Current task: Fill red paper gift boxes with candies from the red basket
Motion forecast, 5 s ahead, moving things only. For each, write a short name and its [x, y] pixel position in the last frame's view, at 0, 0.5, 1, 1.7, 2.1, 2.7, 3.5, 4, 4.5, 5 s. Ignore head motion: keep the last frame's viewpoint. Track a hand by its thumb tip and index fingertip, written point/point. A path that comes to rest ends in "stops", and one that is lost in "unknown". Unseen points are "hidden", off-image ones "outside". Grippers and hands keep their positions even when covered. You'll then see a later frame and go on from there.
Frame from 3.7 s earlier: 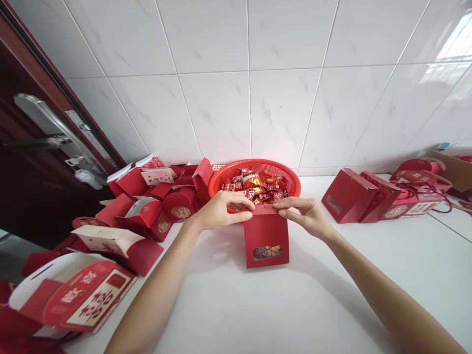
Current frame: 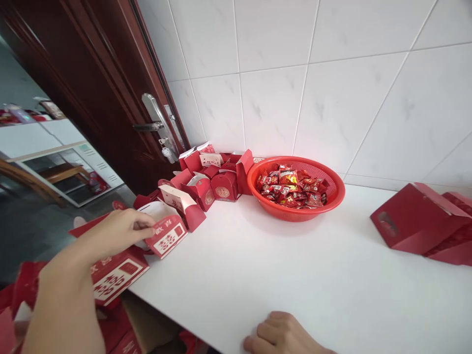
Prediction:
red gift box with white interior: [240, 232] [300, 237] [298, 240] [282, 252] [275, 256] [275, 251] stops
bunch of red wrapped candies: hidden hidden hidden hidden hidden hidden [307, 170] [309, 167] [340, 163] [337, 165]
right hand: outside/[249, 353] [328, 246]/[321, 245] [329, 240]/[334, 256] [317, 242]/[319, 258] [323, 238]/[309, 256] [306, 238]/[315, 261] [302, 239]/[312, 266] [326, 169]/[333, 168] [336, 163]/[340, 166] [335, 165]/[338, 166]

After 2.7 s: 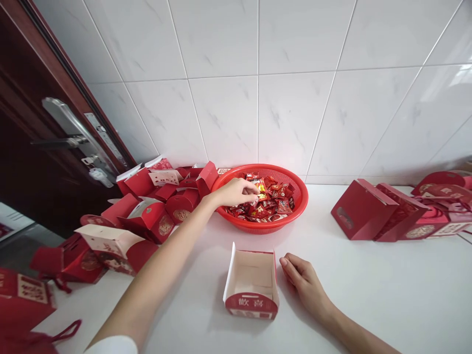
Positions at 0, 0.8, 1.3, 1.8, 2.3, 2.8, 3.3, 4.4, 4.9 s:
bunch of red wrapped candies: hidden [273, 179] [274, 177] [301, 171] [299, 172] stops
left hand: [259, 200]/[260, 198] [279, 186]/[274, 186] [277, 175]/[271, 179] [274, 182]/[280, 180] [278, 188]/[274, 191] [272, 181]/[275, 177] [273, 185]/[279, 188] [283, 189]/[278, 194] [281, 193]/[278, 197]
right hand: [281, 256]/[293, 278] [277, 257]/[291, 284] [290, 179]/[295, 177] [297, 171]/[301, 173] [297, 173]/[300, 173] [295, 174]/[298, 173] stops

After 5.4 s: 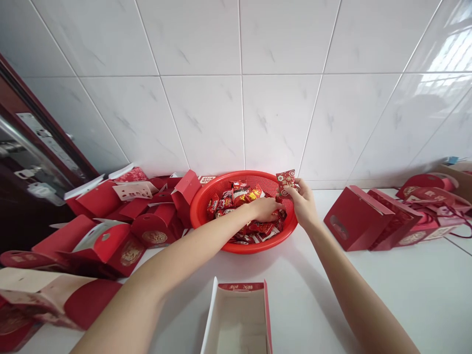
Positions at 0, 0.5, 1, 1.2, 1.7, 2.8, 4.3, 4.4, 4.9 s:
bunch of red wrapped candies: [285, 183] [284, 183] [285, 183] [287, 182] [280, 183] [286, 181] [277, 188] [276, 188] [281, 188]
left hand: [278, 217]/[285, 213] [281, 220]/[287, 208] [281, 210]/[284, 210] [270, 193]/[278, 193] [271, 178]/[271, 185] [271, 185]/[271, 185] [274, 186]/[268, 191] [273, 186]/[268, 192] [255, 219]/[261, 220]
right hand: [284, 185]/[286, 183] [283, 186]/[285, 184] [284, 185]/[285, 184] [284, 184]/[286, 183] [278, 187]/[275, 182] [282, 185]/[282, 178] [273, 190]/[272, 187] [271, 191]/[269, 187] [278, 188]/[278, 186]

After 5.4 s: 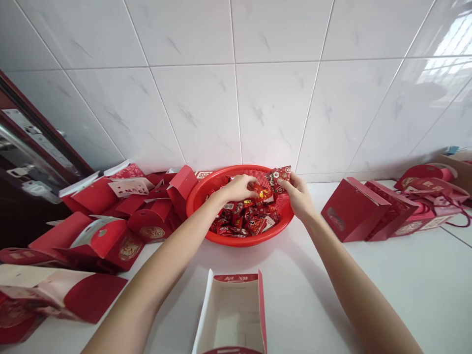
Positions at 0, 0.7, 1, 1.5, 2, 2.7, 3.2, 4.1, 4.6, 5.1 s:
left hand: [258, 196]/[258, 191] [263, 182]/[267, 181] [260, 185]/[267, 176] [257, 192]/[265, 188] [263, 216]/[272, 213] [266, 194]/[258, 200] [272, 223]/[277, 222] [271, 189]/[252, 195] [254, 223]/[241, 220] [253, 201]/[247, 204]

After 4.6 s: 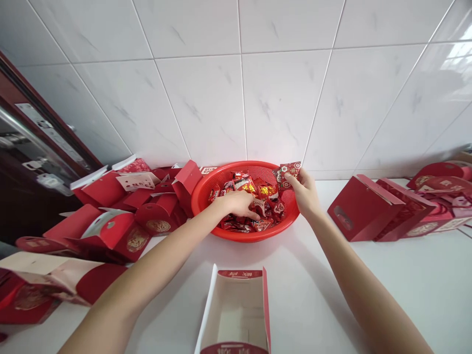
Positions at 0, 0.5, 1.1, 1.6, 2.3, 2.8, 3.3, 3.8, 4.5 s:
bunch of red wrapped candies: [287, 176] [285, 176] [281, 177] [281, 176] [285, 174] [269, 181] [264, 184] stops
left hand: [258, 220]/[246, 216] [258, 197]/[252, 200] [258, 186]/[260, 184] [251, 229]/[268, 220] [265, 200]/[260, 190] [259, 195]/[257, 178] [258, 189]/[255, 182] [246, 183]/[250, 181] [213, 223]/[232, 213]
right hand: [284, 173]/[285, 173] [282, 173]/[282, 173] [278, 175]/[278, 174] [278, 175]/[278, 175] [284, 170]/[281, 169] [268, 180]/[263, 176] [261, 183]/[256, 181] [262, 184]/[260, 182] [263, 184]/[261, 183]

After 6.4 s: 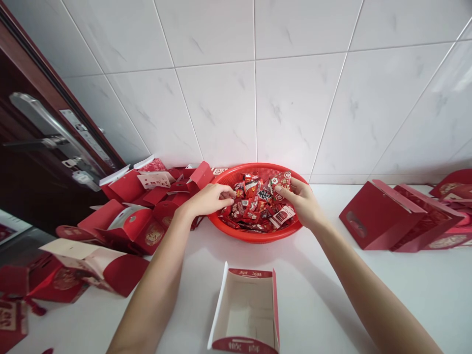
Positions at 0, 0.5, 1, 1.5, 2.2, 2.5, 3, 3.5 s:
left hand: [235, 201]/[236, 200] [236, 211]/[241, 213] [243, 194]/[246, 193] [250, 197]/[254, 190] [263, 201]/[262, 193] [264, 202]/[264, 194] [263, 210]/[264, 201] [263, 231]/[279, 233]

